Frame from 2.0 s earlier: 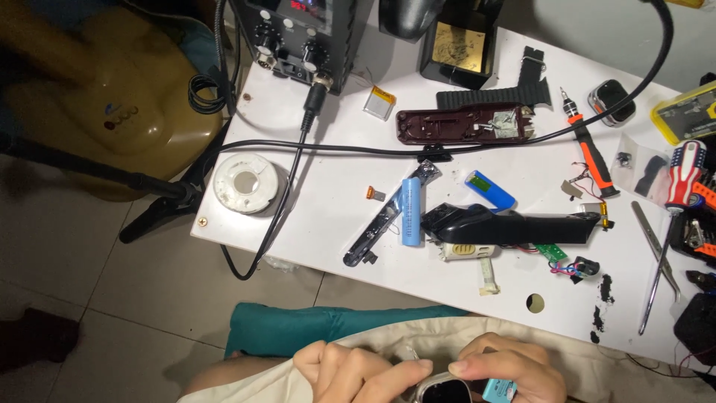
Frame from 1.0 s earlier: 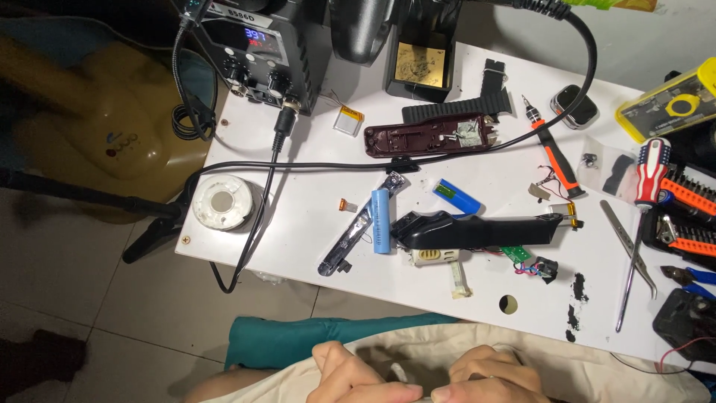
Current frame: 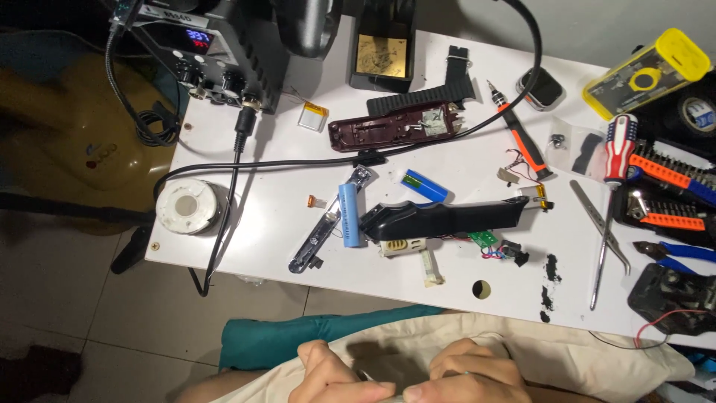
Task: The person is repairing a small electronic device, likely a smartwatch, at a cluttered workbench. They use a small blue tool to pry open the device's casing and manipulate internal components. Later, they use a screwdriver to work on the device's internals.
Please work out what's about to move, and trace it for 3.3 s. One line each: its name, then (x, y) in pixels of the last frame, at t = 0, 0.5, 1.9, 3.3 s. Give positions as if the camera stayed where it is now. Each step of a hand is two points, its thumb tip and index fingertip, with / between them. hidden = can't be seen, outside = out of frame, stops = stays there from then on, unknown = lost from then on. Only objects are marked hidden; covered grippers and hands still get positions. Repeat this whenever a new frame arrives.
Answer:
silver smartwatch body: (398, 400) (394, 367) (361, 323) (376, 333)
blue pry tool with metal blade: hidden (453, 361) (450, 347) (522, 319)
left hand: (386, 387)/(393, 376) outside/(376, 320) (386, 350)/(358, 271) (337, 332)/(379, 275)
right hand: outside/(410, 391) (408, 401)/(412, 325) (382, 355)/(370, 320) (492, 317)/(536, 293)

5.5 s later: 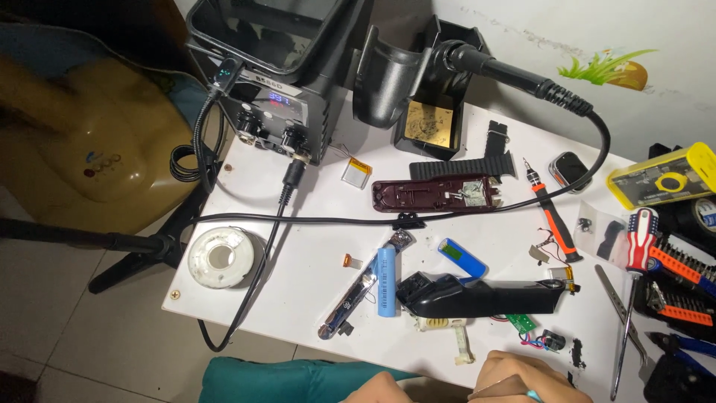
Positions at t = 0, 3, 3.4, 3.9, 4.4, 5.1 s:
blue pry tool with metal blade: (534, 395) (503, 392) (509, 402) outside outside outside
right hand: (529, 372)/(545, 380) (431, 396)/(421, 402) outside outside outside outside

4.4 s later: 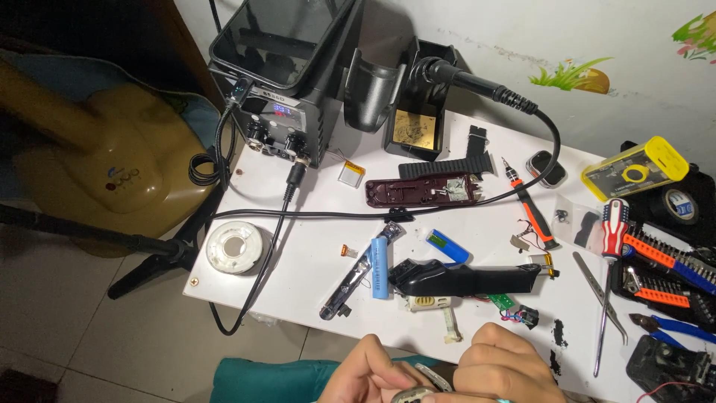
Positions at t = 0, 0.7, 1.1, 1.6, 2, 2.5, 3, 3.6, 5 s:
silver smartwatch body: (413, 397) (427, 399) (427, 399) (432, 401) (423, 399) (423, 399) outside outside outside
blue pry tool with metal blade: (502, 401) (521, 381) (526, 390) (532, 389) (517, 388) (512, 387) (519, 383) outside outside
left hand: (415, 397)/(403, 385) (409, 397)/(421, 372) outside/(430, 360) outside/(435, 354) (421, 391)/(433, 368) (404, 384)/(417, 361) unknown
right hand: (447, 391)/(433, 397) (450, 383)/(435, 370) (454, 392)/(438, 374) (464, 397)/(441, 380) (450, 391)/(431, 379) (450, 377)/(425, 364) (456, 387)/(431, 368) outside/(491, 374) outside

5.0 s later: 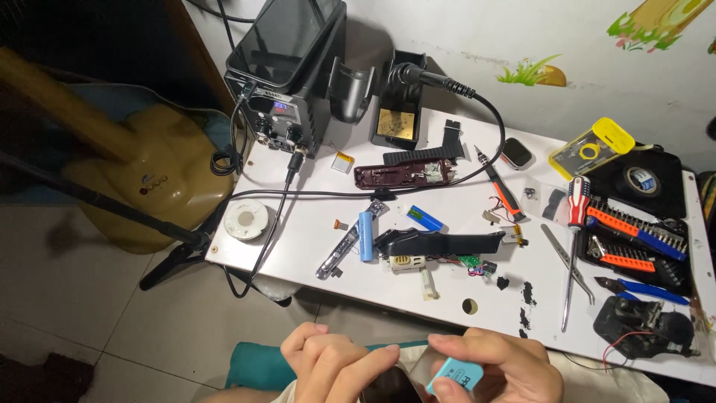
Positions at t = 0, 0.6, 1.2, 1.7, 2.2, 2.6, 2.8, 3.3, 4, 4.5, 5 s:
blue pry tool with metal blade: (449, 373) (441, 371) (430, 376) (420, 372) (417, 366) (416, 363) (416, 364) (433, 357) (439, 363) (433, 361) (428, 360)
left hand: (374, 377)/(400, 349) (367, 375)/(389, 343) (369, 366)/(380, 337) (376, 377)/(385, 342) (370, 375)/(380, 338) (381, 370)/(378, 338) (375, 371)/(376, 339) (378, 365)/(379, 339) (384, 373)/(387, 340) (388, 370)/(390, 343) (379, 375)/(384, 342)
right hand: (432, 369)/(433, 337) (421, 366)/(423, 333) (418, 366)/(418, 349) (416, 364)/(416, 352) (420, 352)/(410, 351) (413, 352)/(408, 337) (411, 351)/(405, 338) (409, 359)/(422, 334) (417, 362)/(417, 361) (417, 361)/(418, 360) (411, 357)/(409, 361)

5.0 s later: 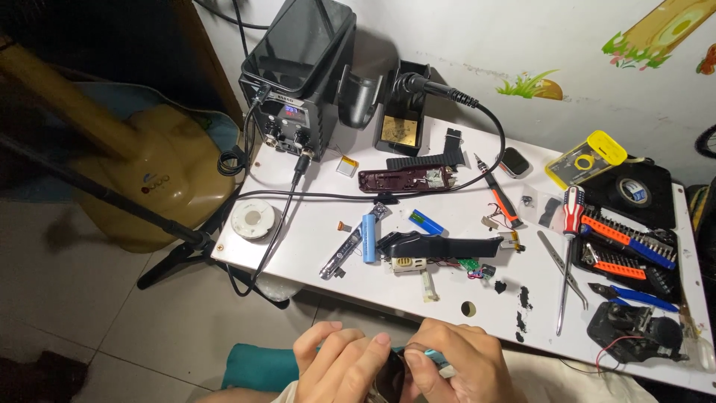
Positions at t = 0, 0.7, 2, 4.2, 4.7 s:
silver smartwatch body: (388, 377) (386, 373) (389, 368) (367, 345) (376, 359)
blue pry tool with metal blade: (428, 355) (431, 353) (437, 347) (434, 344) (430, 336)
left hand: (382, 368)/(386, 337) (400, 359)/(385, 332) (424, 355)/(396, 328) (371, 342)/(365, 312) (383, 353)/(374, 328)
right hand: (412, 352)/(409, 357) (410, 349)/(412, 353) (415, 344)/(418, 346) (408, 338)/(412, 350) (409, 335)/(405, 338)

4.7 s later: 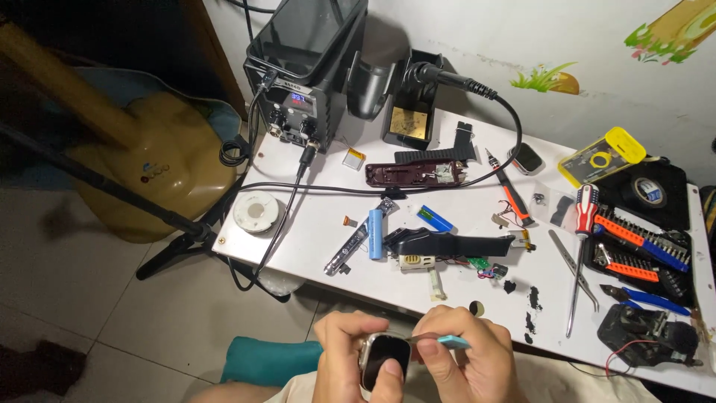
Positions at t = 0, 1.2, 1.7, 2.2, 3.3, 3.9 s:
blue pry tool with metal blade: (444, 340) (425, 338) (424, 346) (426, 341) (427, 340) (430, 333)
left hand: (393, 356)/(383, 329) (391, 362)/(375, 318) (394, 356)/(370, 311) (397, 359)/(369, 315) (400, 364)/(383, 314) (401, 367)/(384, 315)
right hand: (423, 340)/(417, 342) (404, 337)/(406, 338) (402, 343)/(404, 335) (406, 345)/(403, 335) (404, 340)/(406, 334) (406, 338)/(407, 336)

